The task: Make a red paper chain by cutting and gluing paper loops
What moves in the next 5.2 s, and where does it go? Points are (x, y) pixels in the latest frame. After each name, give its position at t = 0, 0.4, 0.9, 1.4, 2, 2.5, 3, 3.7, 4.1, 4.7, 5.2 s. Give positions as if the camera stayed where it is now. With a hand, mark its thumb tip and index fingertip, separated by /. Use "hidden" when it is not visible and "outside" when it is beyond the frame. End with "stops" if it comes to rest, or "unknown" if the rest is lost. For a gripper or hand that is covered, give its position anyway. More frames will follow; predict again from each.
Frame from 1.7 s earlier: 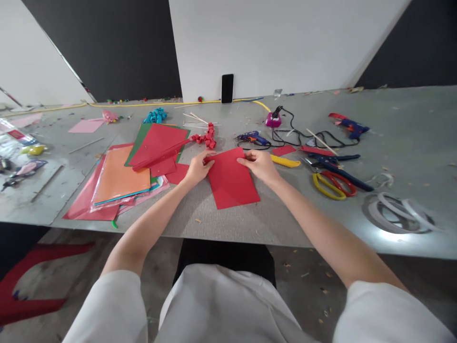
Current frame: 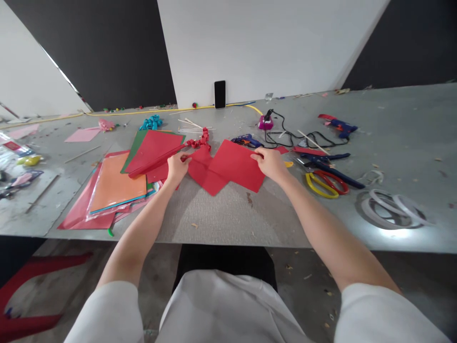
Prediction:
red rectangular paper sheet: (238, 165) (238, 167) (233, 171) (225, 152) (227, 161) (227, 180) (222, 172) (222, 178) (222, 178) (224, 177) (228, 181)
red notched paper sheet: (205, 172) (200, 175) (196, 182) (188, 166) stops
left hand: (190, 159)/(192, 156) (186, 159)/(189, 157) (205, 160)/(206, 159) (205, 157)/(206, 158) (199, 160)/(199, 159) (214, 162)/(221, 173) (224, 167)/(218, 172) (224, 165)/(223, 172) (224, 166)/(222, 172) (224, 167)/(220, 179) (227, 174)/(225, 183)
right hand: (250, 154)/(251, 158) (251, 156)/(249, 158) (243, 158)/(241, 161) (244, 151)/(247, 147) (252, 153)/(250, 154) (246, 161)/(244, 165) (239, 153)/(237, 161) (237, 155)/(242, 169) (237, 155)/(244, 170) (237, 153)/(238, 155) (236, 158)/(238, 158)

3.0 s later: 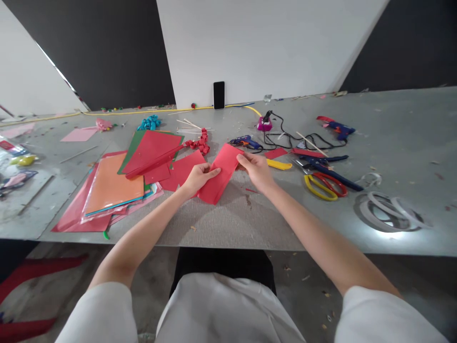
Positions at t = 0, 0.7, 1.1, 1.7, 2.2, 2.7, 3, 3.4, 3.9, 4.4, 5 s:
red rectangular paper sheet: (221, 173) (221, 180) (221, 180) (223, 179) (227, 182) (227, 179) (224, 185) (226, 180) (223, 173) (220, 169) (220, 177)
left hand: (223, 169)/(217, 174) (223, 167)/(221, 174) (223, 168)/(221, 173) (223, 169)/(219, 181) (226, 176)/(224, 184) (219, 178)/(202, 182) (218, 180)/(209, 186) (212, 175)/(202, 183) (204, 163)/(202, 170) (199, 157)/(200, 161) (213, 165)/(212, 170)
right hand: (238, 155)/(236, 162) (236, 156)/(241, 171) (236, 157)/(243, 172) (236, 155)/(237, 157) (235, 160)/(237, 160) (236, 160)/(234, 150) (222, 172)/(222, 177) (230, 167)/(231, 172) (237, 162)/(238, 167) (242, 160)/(241, 164) (223, 169)/(222, 173)

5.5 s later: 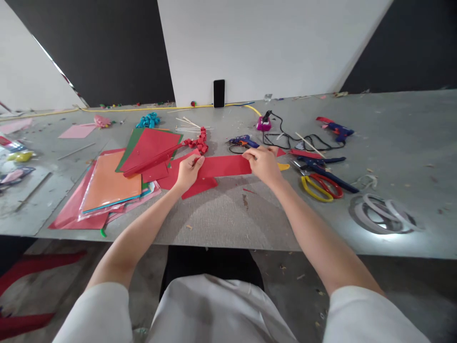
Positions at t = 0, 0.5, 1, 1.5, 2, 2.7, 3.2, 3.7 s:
red rectangular paper sheet: (224, 166) (224, 154) (226, 171) (226, 172) (228, 171) (220, 189) (222, 180) (222, 182)
left hand: (205, 157)/(203, 165) (203, 156)/(199, 164) (225, 163)/(214, 172) (224, 164)/(222, 169) (224, 162)/(221, 173) (223, 176)/(215, 184) (218, 171)/(217, 176) (220, 174)/(218, 179)
right hand: (244, 153)/(242, 160) (240, 152)/(240, 163) (231, 162)/(238, 174) (234, 157)/(236, 171) (236, 155)/(240, 166) (224, 173)/(217, 169) (230, 166)/(229, 172) (225, 168)/(225, 173)

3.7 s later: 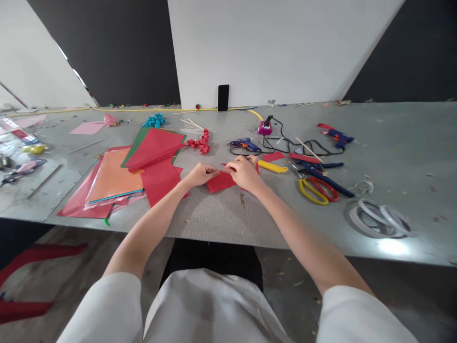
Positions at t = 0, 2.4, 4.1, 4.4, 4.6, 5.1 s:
red rectangular paper sheet: (222, 181) (228, 166) (254, 169) (227, 179) (225, 176) (236, 159)
right hand: (226, 167)/(225, 172) (252, 156)/(249, 159) (253, 155)/(246, 158) (240, 159)/(240, 164) (244, 151)/(241, 156) (243, 151)/(244, 156)

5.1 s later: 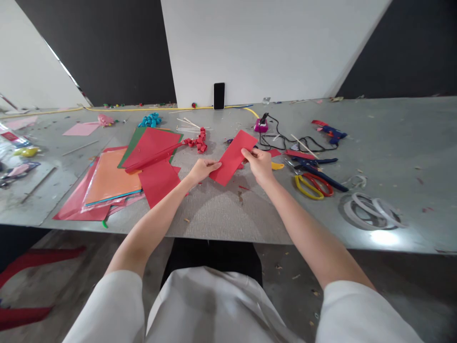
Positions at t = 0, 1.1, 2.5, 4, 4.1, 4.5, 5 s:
red rectangular paper sheet: (233, 157) (233, 161) (236, 163) (228, 158) (228, 158) (226, 157) (224, 169)
yellow utility knife: (278, 166) (278, 166) (278, 166) (278, 166) (278, 166) (278, 166) (263, 159)
right hand: (240, 149)/(241, 155) (241, 149)/(248, 143) (237, 152)/(238, 155) (247, 147)/(248, 148) (245, 148)/(246, 148) (248, 146)/(246, 152) (259, 163)/(266, 163)

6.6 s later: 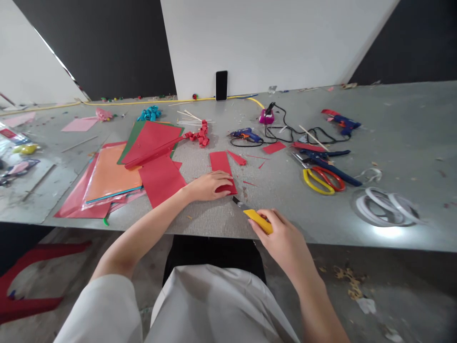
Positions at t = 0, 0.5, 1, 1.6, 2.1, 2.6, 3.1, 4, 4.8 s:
red rectangular paper sheet: (223, 171) (222, 172) (222, 169) (220, 169) (221, 169) (221, 174) (221, 175) (219, 184) (218, 188)
yellow utility knife: (256, 217) (255, 214) (249, 212) (248, 212) (249, 211) (246, 214) (244, 211) stops
left hand: (229, 193)/(234, 188) (232, 192)/(234, 190) (236, 192)/(237, 178) (235, 190)/(233, 174) (235, 191)/(231, 178) (230, 198)/(232, 182) (229, 202)/(231, 184) (227, 200)/(235, 183) (226, 197)/(233, 179)
right hand: (252, 220)/(255, 217) (251, 216)/(254, 211) (247, 217)/(249, 208) (247, 215)/(246, 207) (249, 213)/(246, 206) (246, 217)/(244, 209) (244, 213)/(242, 207) stops

